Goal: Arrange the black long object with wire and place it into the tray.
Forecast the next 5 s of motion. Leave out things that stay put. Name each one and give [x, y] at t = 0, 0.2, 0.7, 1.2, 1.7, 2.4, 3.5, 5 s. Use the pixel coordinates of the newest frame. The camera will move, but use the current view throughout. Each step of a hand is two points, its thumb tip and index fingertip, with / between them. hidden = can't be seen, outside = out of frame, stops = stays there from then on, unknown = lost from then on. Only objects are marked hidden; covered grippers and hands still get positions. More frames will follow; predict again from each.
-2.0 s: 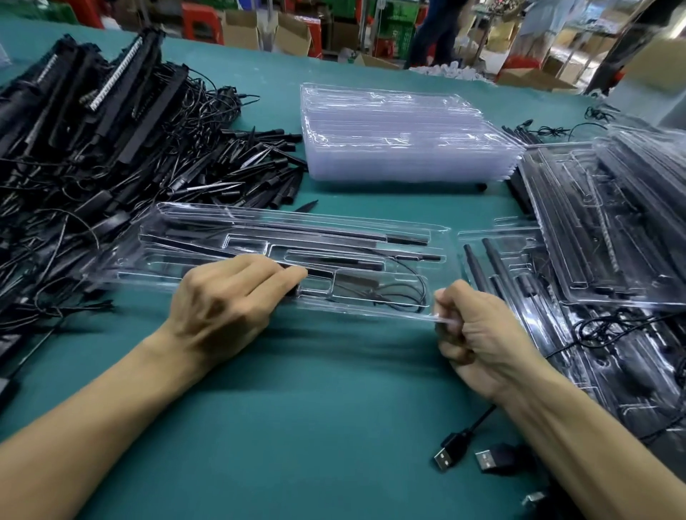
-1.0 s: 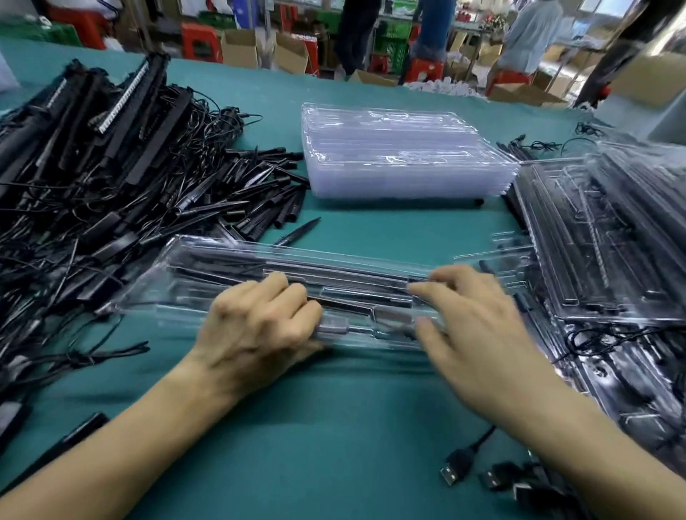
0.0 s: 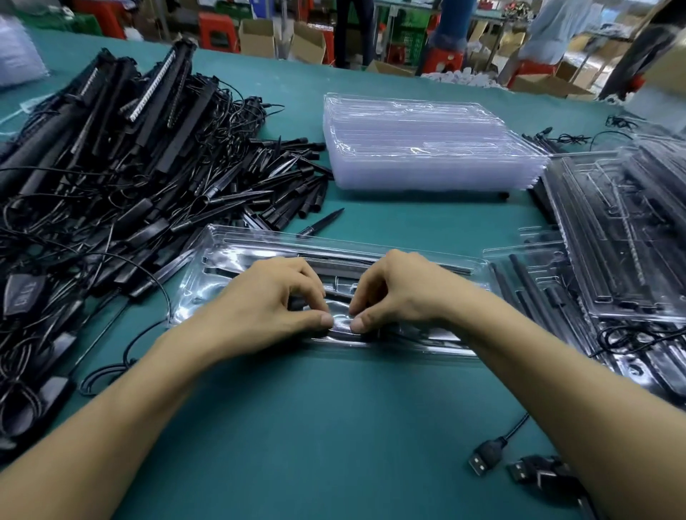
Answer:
clear plastic tray filled with black lamp parts and cable: [334, 292] [336, 292] [340, 293] [338, 290] [306, 288] [305, 287] [306, 287] [300, 289]
left hand: [338, 322]/[331, 320] [345, 320]/[339, 318] [347, 320]/[348, 320] [352, 324]/[333, 326] [344, 336]/[336, 309] [346, 340]/[331, 315] [344, 341]/[326, 317] [401, 342]/[386, 315]
right hand: [344, 332]/[351, 316] [343, 334]/[351, 314] [365, 326]/[345, 327] [367, 320]/[345, 324] [484, 327]/[465, 324] [496, 340]/[464, 331] [465, 327]/[483, 303] [448, 342]/[463, 328]

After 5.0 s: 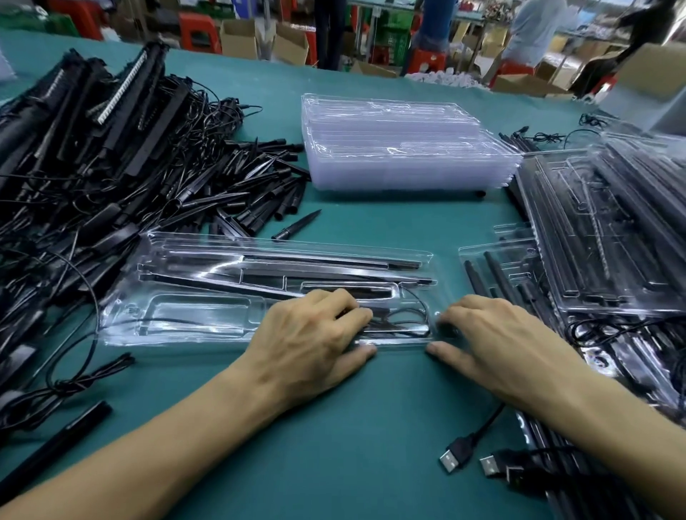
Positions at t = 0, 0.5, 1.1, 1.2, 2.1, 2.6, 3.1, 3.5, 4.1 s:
clear plastic tray filled with black lamp parts and cable: [273, 292] [276, 292] [275, 292] [272, 292] [279, 289] [276, 291] [276, 290] [279, 278] [379, 208]
left hand: [374, 342]/[360, 316] [361, 340]/[309, 324] [363, 341]/[311, 324] [363, 340]/[311, 324] [364, 345]/[312, 322] [364, 343]/[310, 323] [359, 337]/[306, 319] [339, 308]/[308, 279] [322, 257]/[316, 213]
right hand: [421, 341]/[437, 326] [420, 337]/[448, 338] [438, 334]/[447, 343] [448, 318]/[451, 336] [439, 323]/[447, 306] [440, 325]/[449, 305] [440, 318]/[456, 323] [442, 278]/[451, 292] [570, 212]/[560, 223]

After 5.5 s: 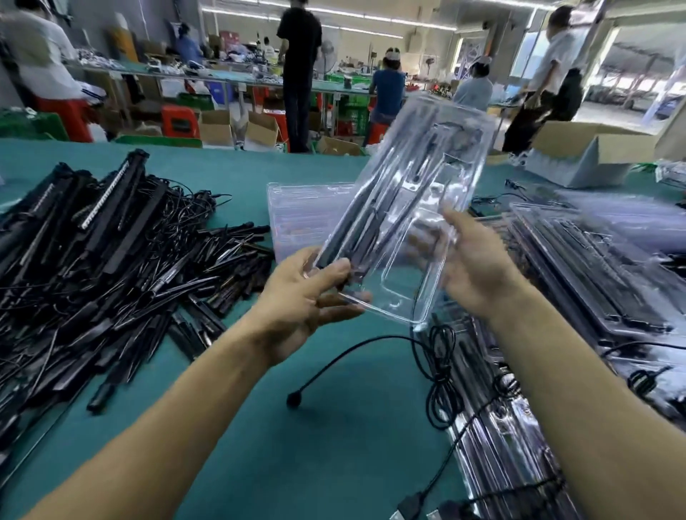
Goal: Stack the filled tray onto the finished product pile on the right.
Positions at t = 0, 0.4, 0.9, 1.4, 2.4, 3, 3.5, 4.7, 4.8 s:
clear plastic tray filled with black lamp parts and cable: [405, 209] [428, 186] [572, 221] [586, 232] [502, 209] stops
clear plastic clamshell tray: hidden hidden hidden hidden [355, 218] [352, 217] [352, 217] [356, 196] [335, 165]
left hand: [347, 261]/[350, 256] [397, 260]/[387, 256] [293, 314]/[294, 316] [252, 323]/[254, 326] [281, 287]/[283, 286] [286, 236]/[274, 232] [291, 237]/[274, 235] [301, 243]/[277, 262] [305, 245]/[272, 264]
right hand: [438, 204]/[423, 214] [453, 267]/[456, 257] [670, 243]/[673, 258] [610, 263]/[634, 246] [306, 237]/[308, 239] [309, 229]/[315, 238] [296, 233]/[292, 233] [298, 169]/[308, 171] [306, 136]/[315, 141]

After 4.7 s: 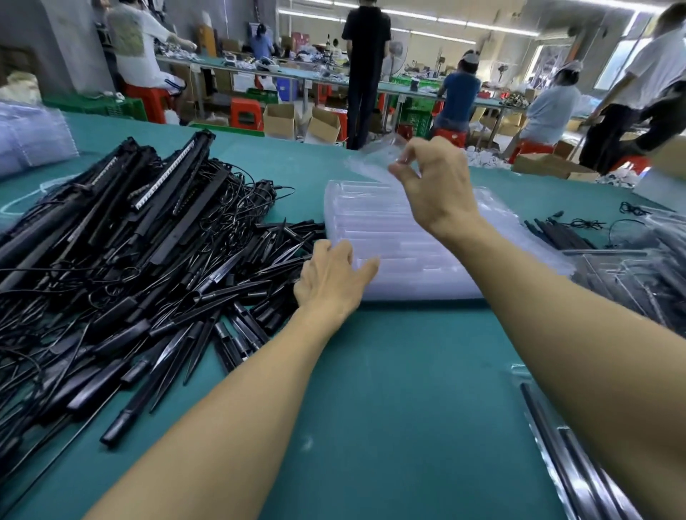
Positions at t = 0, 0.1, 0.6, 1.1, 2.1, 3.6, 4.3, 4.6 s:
clear plastic clamshell tray: [461, 204] [441, 161] [464, 170] [442, 290] [383, 391] [343, 372] stops
stack of empty clear trays: [429, 244] [429, 244] [429, 244] [429, 244] [432, 244] [393, 238] stops
left hand: [378, 254]/[345, 274] [384, 259]/[339, 276] [330, 238]/[336, 262] [299, 273]/[306, 280] [358, 373]/[309, 288] [324, 338]/[286, 290] [324, 341]/[296, 302] [326, 340]/[297, 303]
right hand: [391, 162]/[402, 166] [411, 119]/[419, 127] [358, 204]/[376, 202] [319, 363]/[324, 361] [475, 232]/[464, 230] [521, 289]/[504, 275] [506, 302]/[513, 267] [513, 298]/[516, 294]

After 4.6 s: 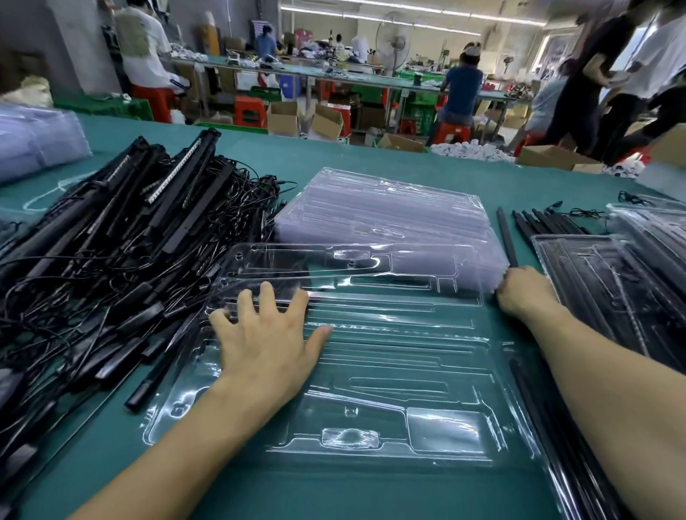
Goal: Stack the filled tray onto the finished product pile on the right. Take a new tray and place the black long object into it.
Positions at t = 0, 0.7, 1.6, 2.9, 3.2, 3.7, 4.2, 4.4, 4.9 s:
clear plastic clamshell tray: [343, 354] [344, 353] [351, 352] [361, 381] [354, 377] [348, 377] [343, 371] [343, 370] [359, 328]
long black rod: [509, 247] [504, 278] [485, 216] [364, 345] [372, 348] [353, 351] [341, 359] [339, 355] [360, 321]
left hand: [328, 322]/[300, 289] [363, 359]/[307, 285] [397, 383]/[347, 341] [288, 286]/[289, 303] [211, 280]/[239, 286] [256, 309]/[236, 288] [251, 335]/[235, 289] [251, 330]/[238, 282] [242, 291]/[240, 261]
right hand: [509, 285]/[512, 281] [507, 288]/[509, 293] [553, 278]/[541, 257] [495, 341]/[491, 334] [519, 354]/[516, 347] [486, 363]/[482, 352] [456, 388]/[447, 379] [454, 381]/[440, 362] [396, 450]/[398, 462]

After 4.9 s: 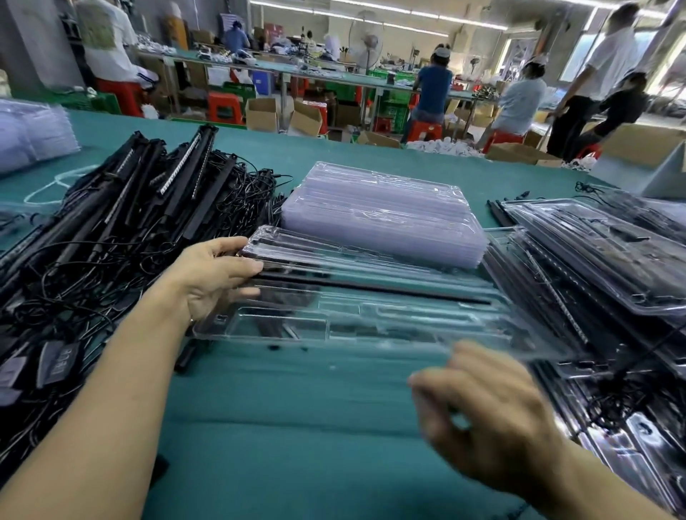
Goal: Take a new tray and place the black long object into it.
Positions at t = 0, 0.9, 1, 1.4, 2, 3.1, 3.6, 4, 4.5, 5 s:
clear plastic clamshell tray: [370, 295] [357, 317] [356, 314] [354, 325] [354, 325] [350, 329] [346, 333] stops
long black rod: [370, 289] [365, 308] [363, 310] [366, 320] stops
short black pointed stake: hidden [363, 408] [375, 425] [410, 401] [432, 367] [403, 360] stops
left hand: [262, 269]/[256, 244] [265, 276]/[255, 254] [264, 284]/[253, 260] [280, 300]/[243, 267] [278, 306]/[240, 268] [279, 286]/[244, 279] [216, 233]/[197, 220] [213, 204]/[209, 215] [209, 216]/[209, 236] [198, 203]/[200, 199]
right hand: [418, 371]/[419, 381] [368, 500]/[398, 477] [374, 458]/[409, 437] [419, 384]/[402, 391] [406, 337]/[414, 313] [421, 363]/[403, 360] [413, 366]/[398, 342] [409, 364]/[395, 346] [409, 364]/[395, 348] [407, 365]/[396, 353]

